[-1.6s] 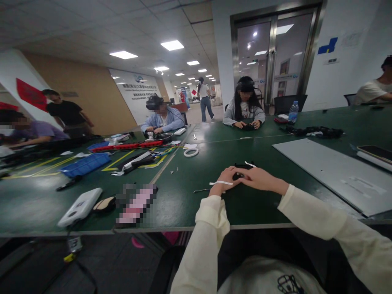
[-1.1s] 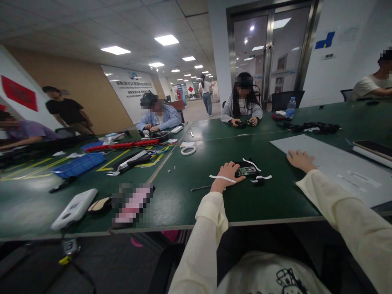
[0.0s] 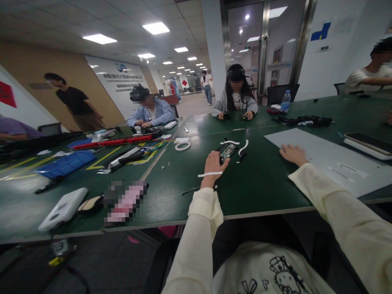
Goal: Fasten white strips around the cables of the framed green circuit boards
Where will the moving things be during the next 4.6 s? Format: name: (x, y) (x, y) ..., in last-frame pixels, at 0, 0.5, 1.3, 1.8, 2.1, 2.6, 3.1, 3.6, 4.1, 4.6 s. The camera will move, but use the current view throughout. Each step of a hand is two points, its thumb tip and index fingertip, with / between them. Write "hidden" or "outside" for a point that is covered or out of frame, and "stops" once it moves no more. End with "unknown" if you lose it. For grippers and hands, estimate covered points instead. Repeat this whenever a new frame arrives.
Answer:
green circuit board in black frame with cables: (227, 151) (228, 152) (232, 151) (240, 157) (242, 160) stops
flat gray metal panel: (325, 159) (311, 160) (252, 168) (249, 170) stops
white adhesive strip: (210, 174) (210, 173) (210, 173) (216, 172) (218, 171) (219, 169) (219, 168) (219, 168) (219, 171) (223, 167)
white adhesive strip: (244, 148) (246, 150) (250, 153) (257, 162) (260, 167) stops
white adhesive strip: (230, 142) (231, 143) (237, 142) (246, 150) (248, 155) stops
left hand: (229, 159)/(222, 156) (229, 159)/(221, 156) (231, 161)/(225, 154) (237, 165)/(233, 158) (240, 168)/(235, 161) (240, 169)/(236, 160) (241, 169)/(237, 160) (241, 169)/(237, 160) (240, 170)/(236, 161) (244, 165)/(241, 152)
right hand: (280, 150)/(283, 147) (263, 156)/(266, 149) (239, 202)/(226, 187) (238, 205)/(224, 189) (238, 204)/(224, 190) (238, 202)/(225, 189) (238, 203)/(225, 189) (238, 203)/(225, 189) (240, 205)/(226, 192) (255, 149)/(251, 149)

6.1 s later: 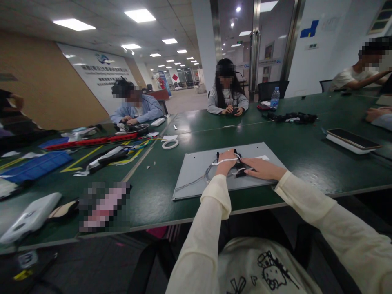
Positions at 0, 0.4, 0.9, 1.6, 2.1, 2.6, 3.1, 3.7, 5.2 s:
white adhesive strip: (224, 161) (224, 160) (219, 168) (222, 169) (220, 169) (219, 171) (216, 172) (215, 172) (219, 175)
left hand: (235, 155)/(234, 154) (234, 154)/(235, 153) (229, 156)/(232, 153) (240, 157)/(243, 155) (242, 158)/(243, 164) (241, 165)/(242, 166) (241, 167)/(237, 172) (239, 168)/(235, 174) (238, 168)/(235, 171)
right hand: (246, 173)/(240, 162) (247, 161)/(245, 163) (246, 169)/(249, 169) (247, 163)/(248, 164) (247, 158)/(248, 160) (248, 163)/(250, 166) (247, 161)/(249, 165) (247, 163)/(249, 167) (247, 165)/(249, 168)

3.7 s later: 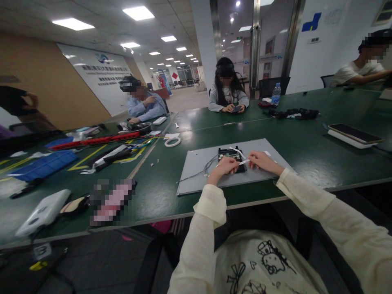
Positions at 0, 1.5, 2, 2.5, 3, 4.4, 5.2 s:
white adhesive strip: (217, 167) (221, 170) (218, 172) (215, 175) (212, 175) (206, 168) (206, 167)
left hand: (240, 163)/(237, 169) (239, 163)/(236, 167) (236, 167)/(232, 167) (228, 167)/(228, 166) (228, 168)/(229, 167) (205, 173)/(206, 170) (205, 173)/(206, 170)
right hand: (248, 158)/(250, 162) (248, 160)/(250, 163) (251, 162)/(255, 161) (242, 172)/(235, 163) (225, 172)/(221, 174) (213, 170)/(213, 170) (212, 171)/(211, 172)

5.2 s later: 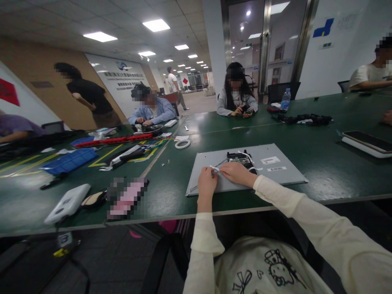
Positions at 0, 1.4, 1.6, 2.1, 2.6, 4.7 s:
green circuit board in black frame with cables: (239, 160) (239, 160) (239, 160) (239, 160) (254, 150) (327, 149)
flat gray metal panel: (244, 170) (244, 170) (244, 170) (245, 170) (262, 159) (332, 159)
white adhesive strip: (215, 169) (214, 168) (215, 169) (214, 170) (230, 150) hidden
white adhesive strip: (256, 169) (256, 169) (256, 169) (256, 169) (266, 159) (341, 153)
white adhesive strip: (246, 155) (246, 155) (246, 155) (246, 155) (262, 146) hidden
left hand: (214, 174)/(215, 171) (214, 175)/(216, 168) (214, 173)/(214, 166) (212, 172)/(208, 165) (213, 172)/(210, 167) (219, 178)/(217, 172)
right hand: (221, 173)/(221, 174) (220, 180)/(218, 178) (222, 187)/(220, 184) (225, 194)/(217, 181) (231, 166)/(227, 158) (286, 146)/(289, 143)

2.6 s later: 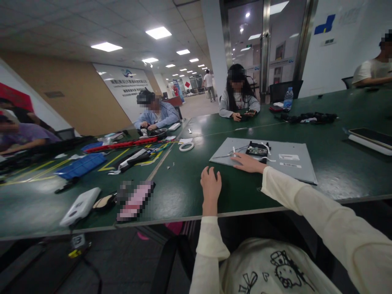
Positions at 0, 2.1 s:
green circuit board in black frame with cables: (258, 150) (333, 147)
flat gray metal panel: (266, 158) (339, 157)
white adhesive strip: (270, 159) (348, 151)
left hand: (217, 173)/(214, 168) (223, 179)/(221, 173)
right hand: (235, 166)/(231, 158) (290, 145)/(294, 142)

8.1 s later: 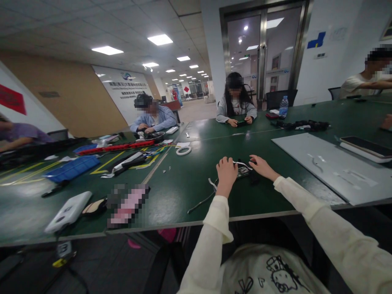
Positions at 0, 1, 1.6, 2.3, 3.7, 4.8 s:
green circuit board in black frame with cables: (241, 170) (240, 172) (240, 172) (235, 175) hidden (232, 173)
white adhesive strip: (317, 163) hidden (309, 154) (217, 178) hidden (222, 179)
white adhesive strip: (243, 164) (242, 165) (242, 165) (241, 166) hidden (234, 163)
left hand: (235, 165)/(233, 162) (235, 169)/(233, 167) (234, 169)/(232, 167) (233, 175)/(233, 171) unknown

